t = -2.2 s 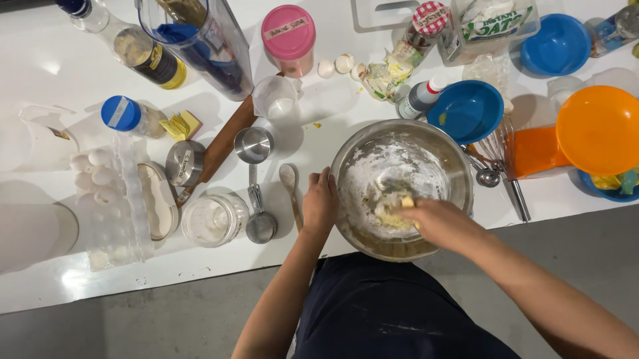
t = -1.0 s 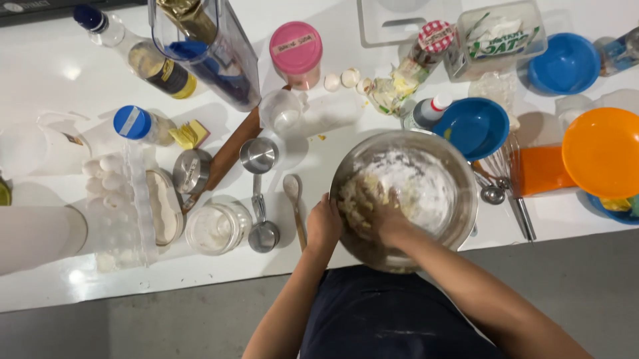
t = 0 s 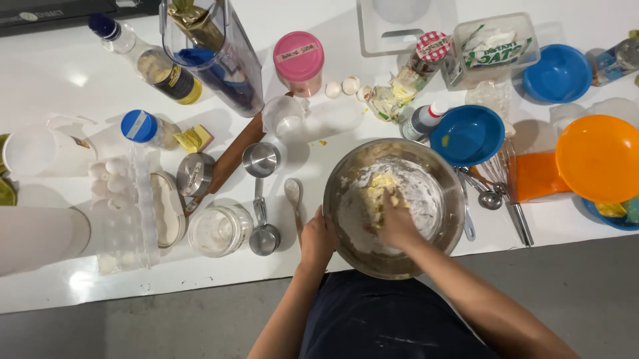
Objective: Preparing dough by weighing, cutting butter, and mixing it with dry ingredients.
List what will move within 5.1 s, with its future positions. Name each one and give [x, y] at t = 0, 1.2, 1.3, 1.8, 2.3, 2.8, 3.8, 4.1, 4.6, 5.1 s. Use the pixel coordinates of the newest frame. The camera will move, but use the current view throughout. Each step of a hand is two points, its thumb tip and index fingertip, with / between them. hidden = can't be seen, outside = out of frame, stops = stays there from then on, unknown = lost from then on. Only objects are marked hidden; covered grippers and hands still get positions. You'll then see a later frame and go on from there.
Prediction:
lump of buttery dough: [380, 194] [378, 189] [376, 189] [372, 196] [390, 193] [367, 199] [395, 195] [396, 190] [394, 213] [403, 211]
left hand: [329, 216]/[323, 206] [331, 211]/[323, 197] [331, 210]/[323, 197] [329, 208]/[321, 195] [329, 204]/[322, 190] [327, 207]/[322, 195] [383, 224]/[366, 196] [383, 205]/[372, 183] [380, 195]/[376, 182] [372, 195]/[371, 193]
right hand: [372, 228]/[385, 186] [368, 216]/[365, 187] [376, 211]/[365, 183] [380, 206]/[381, 186] [400, 226]/[375, 191] [383, 210]/[367, 185] [410, 196]/[410, 180] [406, 201]/[411, 180] [420, 234]/[405, 216] [426, 237]/[410, 219]

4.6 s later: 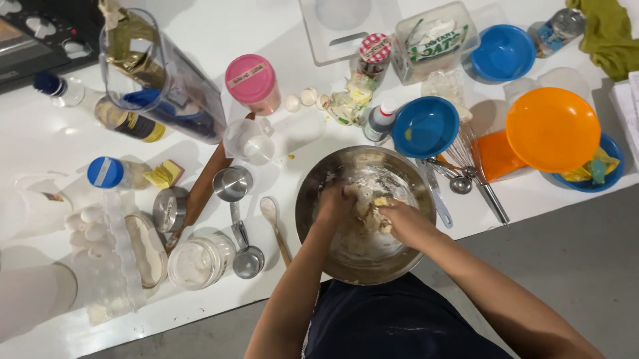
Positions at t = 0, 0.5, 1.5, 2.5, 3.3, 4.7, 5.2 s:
lump of buttery dough: [370, 212] [378, 208] [371, 204] [363, 203] [370, 208] [368, 203] [364, 196]
left hand: [354, 196]/[350, 184] [347, 197]/[346, 195] [353, 212]/[360, 197] [361, 213]/[366, 210] [347, 207]/[348, 203] [360, 198]/[352, 192] [358, 196]/[350, 190]
right hand: [397, 230]/[381, 214] [402, 232]/[385, 216] [399, 214]/[382, 199] [385, 205]/[376, 204] [404, 226]/[390, 214] [373, 204]/[375, 180] [374, 200]/[370, 183]

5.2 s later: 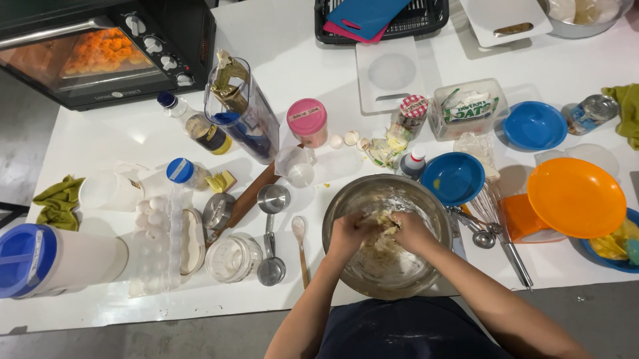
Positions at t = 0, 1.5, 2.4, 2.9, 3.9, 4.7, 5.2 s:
lump of buttery dough: [380, 228] [378, 225] [375, 223] [370, 226] [371, 226] [376, 226] [367, 234]
left hand: [374, 225]/[367, 220] [375, 226]/[378, 218] [364, 225]/[363, 213] [363, 235]/[363, 227] [360, 223]/[360, 216] [361, 224]/[366, 207] [364, 248]/[357, 208]
right hand: [390, 235]/[388, 219] [395, 243]/[373, 218] [384, 205]/[369, 201] [398, 187]/[366, 194] [378, 220]/[370, 215] [383, 221]/[380, 206] [382, 246]/[375, 221]

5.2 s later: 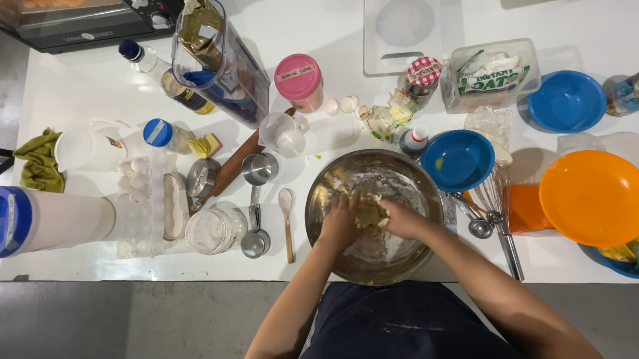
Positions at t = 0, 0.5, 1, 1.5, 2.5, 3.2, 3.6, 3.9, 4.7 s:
lump of buttery dough: [366, 213] [371, 212] [370, 222] [375, 222] [370, 200] [374, 205] [365, 200] [359, 237] [366, 234]
left hand: [361, 229]/[358, 187] [350, 214]/[357, 180] [363, 215]/[347, 182] [367, 238]/[368, 205] [389, 237]/[391, 196] [342, 214]/[345, 197] [320, 205]/[317, 190] stops
right hand: [381, 226]/[376, 199] [396, 213]/[392, 192] [370, 252]/[370, 192] [385, 222]/[381, 214] [421, 225]/[413, 197] [402, 215]/[394, 194] [364, 217]/[376, 194] [357, 258]/[362, 247] [367, 262]/[375, 251]

